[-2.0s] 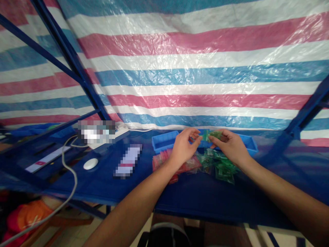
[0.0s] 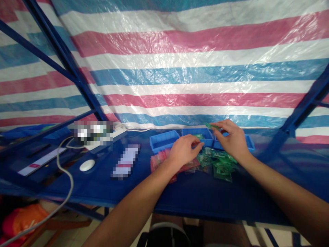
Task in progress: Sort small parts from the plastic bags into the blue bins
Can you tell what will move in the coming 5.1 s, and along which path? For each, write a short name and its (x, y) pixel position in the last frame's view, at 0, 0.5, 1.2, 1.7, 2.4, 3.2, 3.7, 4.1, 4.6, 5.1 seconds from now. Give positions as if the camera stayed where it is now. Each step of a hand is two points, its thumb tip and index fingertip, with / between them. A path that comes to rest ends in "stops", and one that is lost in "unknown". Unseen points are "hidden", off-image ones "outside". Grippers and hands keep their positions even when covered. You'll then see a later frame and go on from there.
small green plastic bag: (212, 127) (199, 136) stops
small clear plastic bag: hidden hidden hidden hidden (199, 163) (203, 139) (201, 141) (202, 141) (202, 140) (207, 138)
left hand: (205, 145)/(202, 146) (209, 163)/(214, 156) (205, 156)/(207, 150) (203, 152)/(205, 155) (203, 149)/(204, 153) (205, 143)/(203, 130) (201, 149)/(205, 135) (203, 148)/(207, 138) (201, 147)/(206, 131) (206, 140)/(208, 132)
right hand: (213, 129)/(210, 125) (208, 137)/(204, 136) (205, 152)/(207, 155) (201, 173)/(197, 170) (207, 165)/(201, 170) (206, 143)/(204, 138) (202, 146)/(202, 139) (203, 146)/(203, 140) (204, 144)/(203, 141) (206, 140)/(207, 140)

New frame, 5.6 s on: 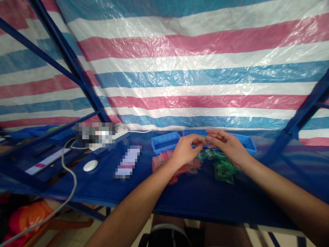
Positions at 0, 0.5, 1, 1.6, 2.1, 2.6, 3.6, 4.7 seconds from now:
small clear plastic bag: (206, 141) (220, 138) (224, 141) (224, 141) (224, 141) hidden hidden hidden
small clear plastic bag: hidden hidden hidden hidden (199, 160) (205, 142) (204, 137) (226, 133)
left hand: (204, 145)/(207, 145) (203, 144)/(205, 144) (203, 144)/(203, 137) (201, 147)/(204, 147) (202, 141)/(205, 142) (205, 140)/(205, 136) (205, 139)/(200, 132) (204, 140)/(202, 131)
right hand: (208, 139)/(206, 135) (219, 136)/(220, 136) (195, 188)/(192, 185) (198, 174)/(193, 169) (203, 161)/(203, 164) (206, 143)/(206, 144) (208, 140)/(207, 136) (226, 133)/(224, 131)

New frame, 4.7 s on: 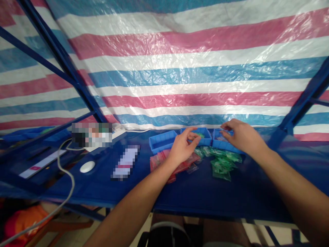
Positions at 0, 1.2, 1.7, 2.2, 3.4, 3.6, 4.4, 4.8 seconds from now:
small clear plastic bag: (223, 131) (222, 139) (222, 139) (222, 139) hidden hidden hidden hidden
small clear plastic bag: hidden hidden hidden (191, 163) (201, 140) (200, 141) (201, 140) (204, 137)
left hand: (201, 138)/(199, 130) (195, 134)/(196, 129) (196, 134)/(197, 129) (196, 134)/(197, 129) (201, 144)/(201, 137) (200, 147)/(199, 138) (203, 142)/(200, 131) (205, 144)/(204, 136)
right hand: (223, 131)/(221, 129) (192, 180)/(187, 164) (195, 172)/(190, 172) (198, 167)/(192, 170) (203, 142)/(204, 136) (202, 145)/(202, 138) (203, 141)/(203, 137) (206, 136)/(207, 133)

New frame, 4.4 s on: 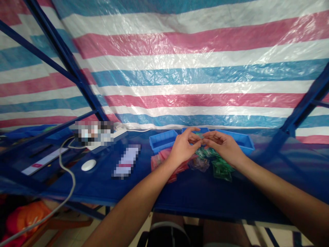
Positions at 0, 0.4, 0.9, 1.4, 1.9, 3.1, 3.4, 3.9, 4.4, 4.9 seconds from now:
red translucent zip bag: hidden hidden hidden hidden hidden (188, 155) (184, 156) (200, 140) (201, 140) (205, 133)
left hand: (204, 142)/(202, 132) (207, 145)/(205, 136) (203, 140)/(205, 134) (211, 148)/(209, 135) (203, 141)/(205, 132) (189, 131)/(188, 136) (194, 133)/(192, 140) (202, 139)/(200, 137) (205, 142)/(203, 136) (202, 138)/(196, 129)
right hand: (204, 141)/(204, 137) (207, 137)/(208, 134) (205, 138)/(202, 139) (208, 138)/(206, 132) (209, 138)/(205, 136) (200, 153)/(195, 149) (189, 160)/(185, 160) (206, 136)/(205, 134) (205, 137)/(205, 131) (208, 134)/(209, 129)

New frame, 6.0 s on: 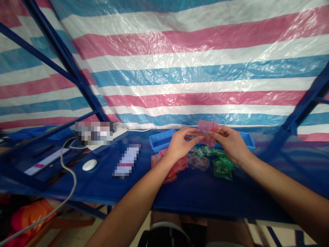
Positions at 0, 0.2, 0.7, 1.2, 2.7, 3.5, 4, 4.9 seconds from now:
red translucent zip bag: (207, 132) (204, 133) (203, 132) (201, 133) (165, 129) (167, 136) (170, 137) hidden
left hand: (204, 138)/(201, 133) (206, 141)/(205, 136) (199, 133)/(201, 132) (202, 137)/(203, 135) (165, 129)/(161, 122) (167, 133)/(169, 133) (173, 133)/(174, 134) (189, 133)/(190, 140)
right hand: (210, 132)/(211, 132) (210, 131)/(204, 135) (207, 134)/(207, 135) (207, 133)/(203, 134) (208, 132)/(207, 129) (207, 133)/(205, 131) (198, 152)/(194, 145) (193, 156)/(188, 157)

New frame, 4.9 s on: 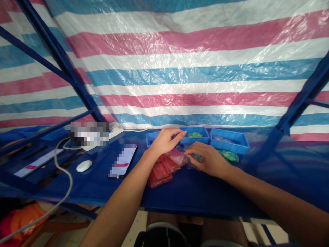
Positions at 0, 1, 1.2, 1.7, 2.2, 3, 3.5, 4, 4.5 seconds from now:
red translucent zip bag: (178, 157) (188, 142) (187, 142) (186, 139) (190, 142) (191, 142) (191, 140) (173, 138) (162, 137)
left hand: (185, 133)/(186, 140) (187, 139)/(187, 138) (188, 137)/(189, 137) (192, 139)/(189, 138) (194, 142)/(193, 140) (192, 140)/(195, 128) (194, 142)/(196, 135) unknown
right hand: (189, 156)/(184, 157) (204, 133)/(200, 133) (198, 140)/(196, 134) (197, 141)/(195, 138) (195, 144)/(194, 143) (199, 137)/(196, 139) (197, 140)/(195, 139) (199, 136)/(198, 135) (199, 137)/(198, 136)

